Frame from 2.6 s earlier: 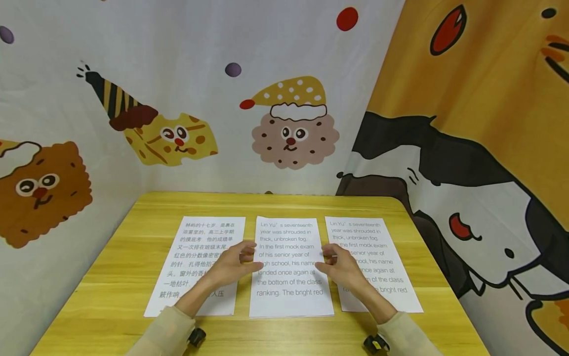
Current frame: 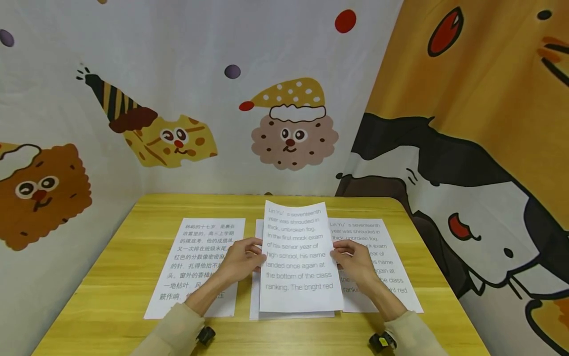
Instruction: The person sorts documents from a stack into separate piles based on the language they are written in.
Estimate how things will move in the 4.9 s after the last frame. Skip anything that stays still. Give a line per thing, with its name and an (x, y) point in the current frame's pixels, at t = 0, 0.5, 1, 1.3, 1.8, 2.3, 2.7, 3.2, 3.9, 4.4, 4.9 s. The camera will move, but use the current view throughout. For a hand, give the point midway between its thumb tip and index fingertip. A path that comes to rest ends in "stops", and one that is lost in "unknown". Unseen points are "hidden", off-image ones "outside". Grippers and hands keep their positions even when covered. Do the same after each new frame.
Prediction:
white sheet with English text: (299, 256) (316, 252) (333, 255) (343, 254) (359, 253) (368, 255) (371, 257) stops
left hand: (266, 252) (284, 250) (303, 254) (313, 254) (329, 254) (338, 254) (339, 255) (338, 258) (339, 259) (341, 257) (337, 253)
right hand: (333, 251) (351, 248) (368, 249) (379, 251) (395, 250) (404, 251) (405, 252) (405, 254) (406, 255) (406, 252) (390, 247)

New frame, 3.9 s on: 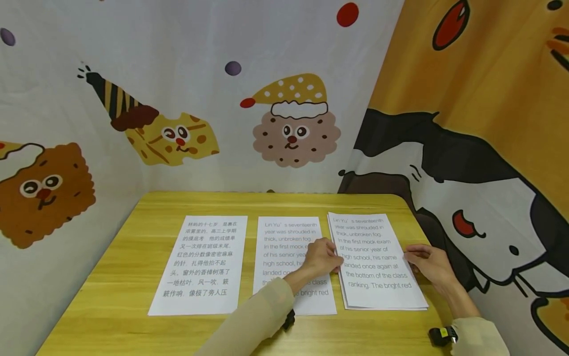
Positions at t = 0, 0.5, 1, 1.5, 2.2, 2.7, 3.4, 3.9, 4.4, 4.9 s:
left hand: (341, 256) (343, 255) (339, 250) (322, 244) (271, 244) (258, 251) stops
right hand: (409, 253) (410, 250) (393, 244) (365, 242) (337, 249) (326, 257) stops

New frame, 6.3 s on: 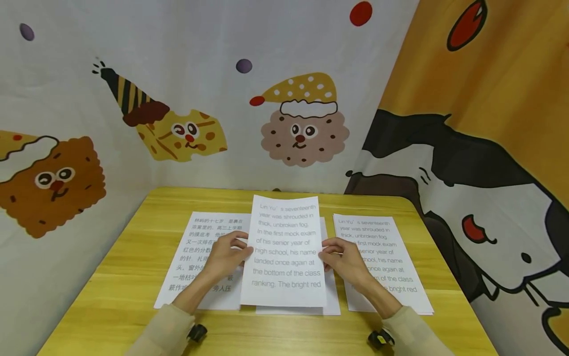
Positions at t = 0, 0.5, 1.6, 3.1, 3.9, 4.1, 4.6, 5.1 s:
white sheet with English text: (284, 249) (284, 247) (333, 246) (380, 255) (378, 259) stops
left hand: (252, 244) (250, 244) (301, 243) (347, 248) (346, 253) (345, 254) (345, 256) (342, 249)
right hand: (322, 251) (321, 250) (371, 250) (419, 256) (416, 260) (417, 261) (417, 263) (413, 255)

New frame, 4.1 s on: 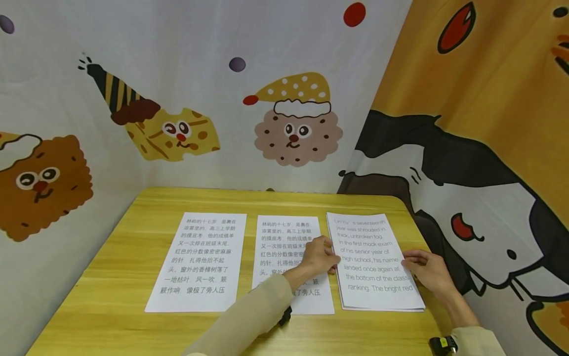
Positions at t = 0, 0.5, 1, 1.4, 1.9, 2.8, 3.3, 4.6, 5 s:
left hand: (339, 253) (338, 255) (335, 248) (322, 239) (292, 234) (258, 248) stops
right hand: (408, 259) (408, 261) (404, 253) (381, 247) (354, 248) (328, 256) (325, 259) (323, 253) (323, 251)

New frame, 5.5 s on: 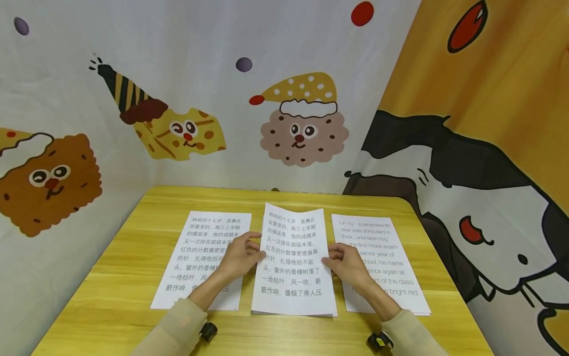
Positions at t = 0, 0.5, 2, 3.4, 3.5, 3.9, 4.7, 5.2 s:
white sheet with Chinese text: (294, 259) (289, 253) (229, 253) (208, 256) stops
left hand: (264, 246) (258, 246) (194, 243) (174, 247) (174, 248) (172, 249) (169, 249) (198, 245)
right hand: (326, 257) (324, 254) (265, 254) (243, 256) (243, 256) (242, 256) (245, 255) (255, 251)

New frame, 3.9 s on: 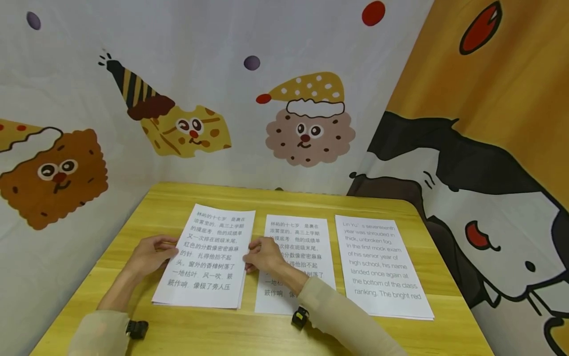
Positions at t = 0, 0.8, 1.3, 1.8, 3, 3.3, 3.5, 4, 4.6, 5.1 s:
left hand: (176, 246) (173, 246) (202, 242) (240, 244) (266, 255) (268, 253) stops
right hand: (245, 255) (248, 254) (259, 250) (285, 252) (331, 260) (331, 260) (330, 260) (329, 260) (328, 259) (321, 257)

